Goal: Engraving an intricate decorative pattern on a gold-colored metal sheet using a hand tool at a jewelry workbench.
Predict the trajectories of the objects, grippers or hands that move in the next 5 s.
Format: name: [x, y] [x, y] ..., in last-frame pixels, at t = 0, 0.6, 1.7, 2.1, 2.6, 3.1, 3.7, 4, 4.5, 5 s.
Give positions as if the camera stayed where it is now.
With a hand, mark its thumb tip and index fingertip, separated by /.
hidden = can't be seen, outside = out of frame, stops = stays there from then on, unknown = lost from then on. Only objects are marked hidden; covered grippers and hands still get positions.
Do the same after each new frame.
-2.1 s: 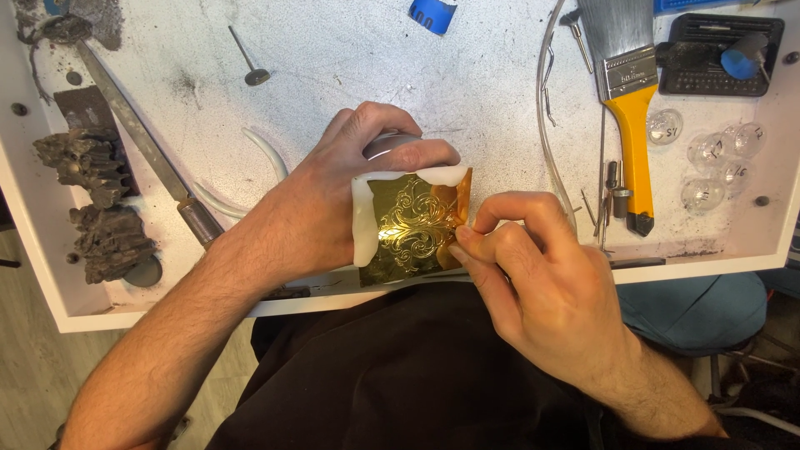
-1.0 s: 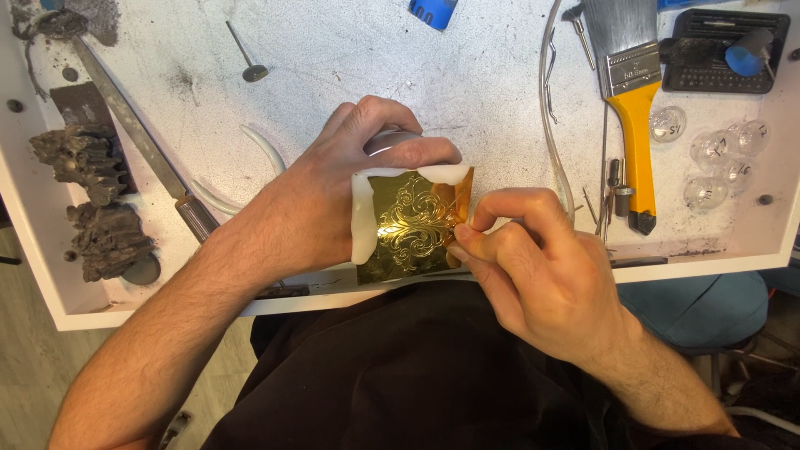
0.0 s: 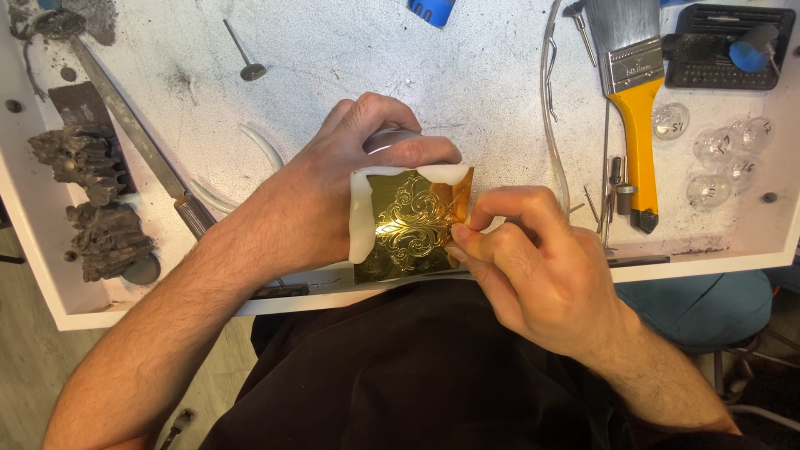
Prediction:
hand graver with rounded handle: [495, 245] [495, 246] [502, 266] [503, 266] [499, 260] [497, 247] stops
right hand: [458, 241]/[476, 242] [456, 238]/[476, 241] [460, 242]/[475, 241] [461, 240]/[476, 241] [457, 245]/[472, 237] [459, 237]/[491, 255] [460, 233]/[497, 254] [457, 233]/[493, 252] [459, 232]/[493, 250] [456, 237]/[483, 244]

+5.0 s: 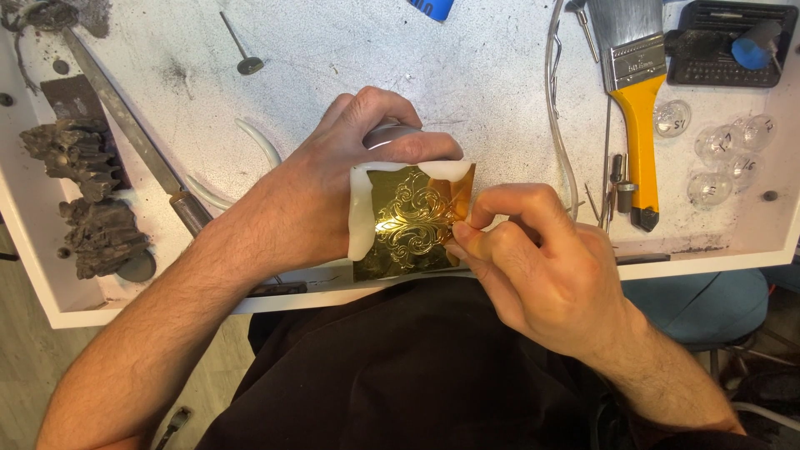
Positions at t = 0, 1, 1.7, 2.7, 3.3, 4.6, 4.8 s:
hand graver with rounded handle: [496, 243] [495, 244] [524, 256] [507, 261] [503, 261] [500, 252] [500, 253]
right hand: [456, 233]/[484, 241] [454, 237]/[478, 239] [479, 231]/[505, 226] [461, 234]/[472, 236] [460, 234]/[473, 235] [463, 235]/[479, 242] [463, 235]/[479, 242]

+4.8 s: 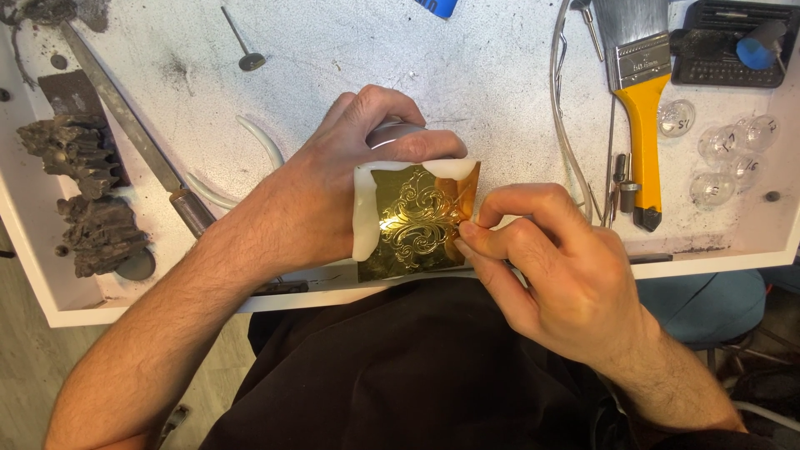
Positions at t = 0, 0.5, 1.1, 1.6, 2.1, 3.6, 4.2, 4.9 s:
hand graver with rounded handle: [505, 252] [505, 253] [504, 257] [504, 256] [502, 254] [499, 246] [525, 250] [510, 261]
right hand: [468, 234]/[484, 241] [466, 233]/[485, 243] [460, 234]/[484, 243] [458, 236]/[481, 239] [460, 235]/[479, 240] [456, 239]/[475, 238] [478, 224]/[497, 227] [462, 239]/[481, 243]

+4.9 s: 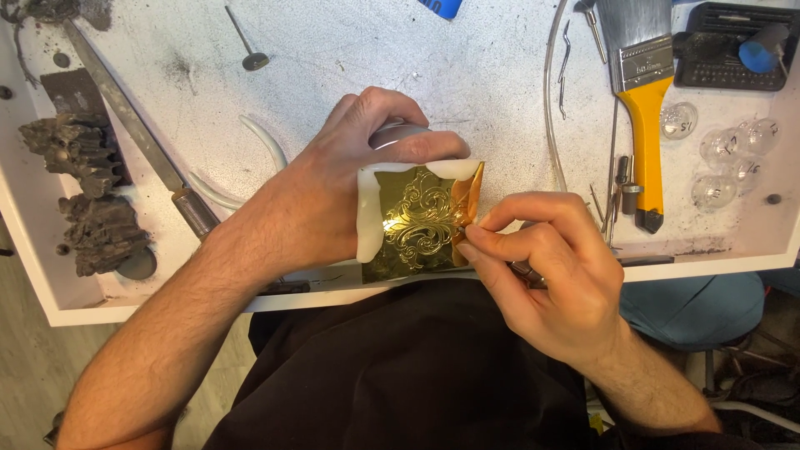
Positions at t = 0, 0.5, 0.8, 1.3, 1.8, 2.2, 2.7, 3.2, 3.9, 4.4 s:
hand graver with rounded handle: [514, 262] [513, 262] [512, 263] [510, 251] [513, 236] [512, 235] [510, 236] [506, 248] stops
right hand: [466, 240]/[485, 244] [468, 239]/[483, 243] [468, 238]/[484, 242] [466, 238]/[495, 249] [469, 231]/[512, 259] [471, 232]/[506, 251] [467, 232]/[502, 251] [462, 235]/[487, 242] stops

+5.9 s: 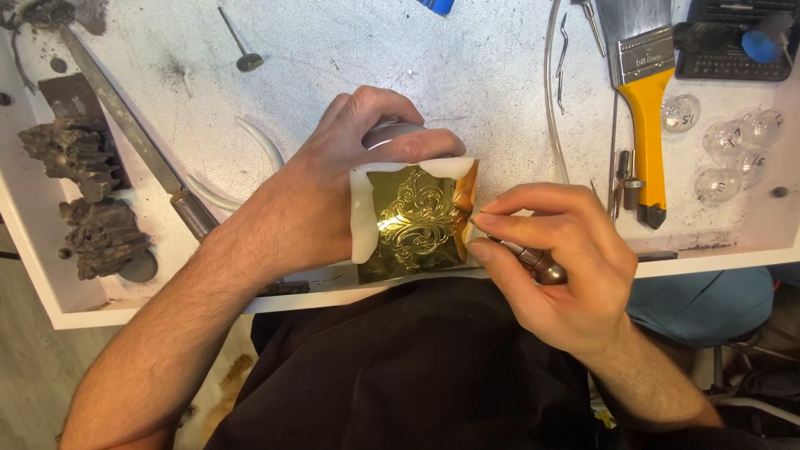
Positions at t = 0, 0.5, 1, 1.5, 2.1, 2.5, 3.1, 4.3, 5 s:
hand graver with rounded handle: [521, 252] [513, 257] [512, 255] [512, 256] [509, 255] [507, 250] [507, 251] [505, 257] [504, 258]
right hand: [473, 233]/[491, 220] [461, 229]/[476, 226] [462, 231]/[478, 235] [460, 230]/[476, 234] [464, 231]/[477, 238] [467, 226]/[486, 242] [467, 226]/[492, 245] [462, 225]/[488, 244] [463, 229]/[478, 241]

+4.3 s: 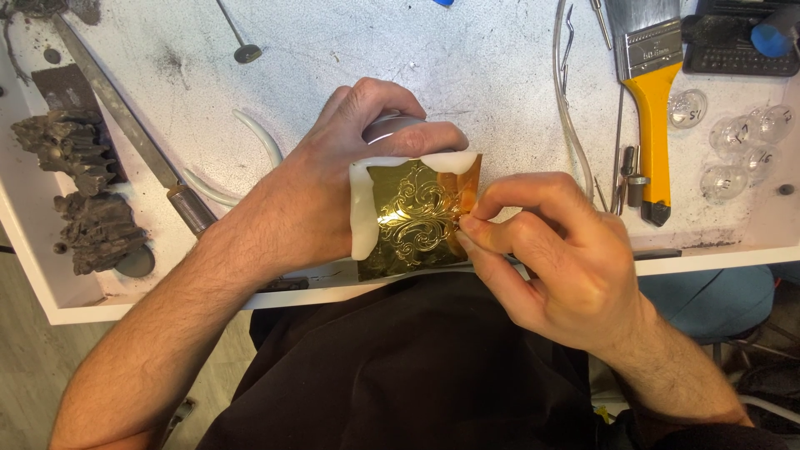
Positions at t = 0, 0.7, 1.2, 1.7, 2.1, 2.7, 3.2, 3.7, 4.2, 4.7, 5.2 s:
hand graver with rounded handle: [509, 254] [508, 255] [506, 255] [505, 253] [503, 253] [500, 249] [531, 257] [532, 256] [519, 254] stops
left hand: [436, 211]/[460, 149] [431, 207]/[457, 149] [425, 202]/[458, 149] [426, 204]/[457, 149] [429, 205]/[456, 145] [417, 198]/[457, 149] [419, 202]/[454, 145] [438, 213]/[464, 152] [438, 229]/[452, 155] [439, 222]/[452, 153] [439, 216]/[456, 153]
right hand: [465, 221]/[492, 241] [466, 225]/[481, 237] [464, 225]/[479, 235] [462, 224]/[483, 239] [459, 221]/[478, 237] [455, 225]/[475, 232] [487, 248]/[499, 247] [488, 236]/[497, 222] [471, 228]/[482, 227] [465, 229]/[483, 232] [466, 231]/[481, 233]

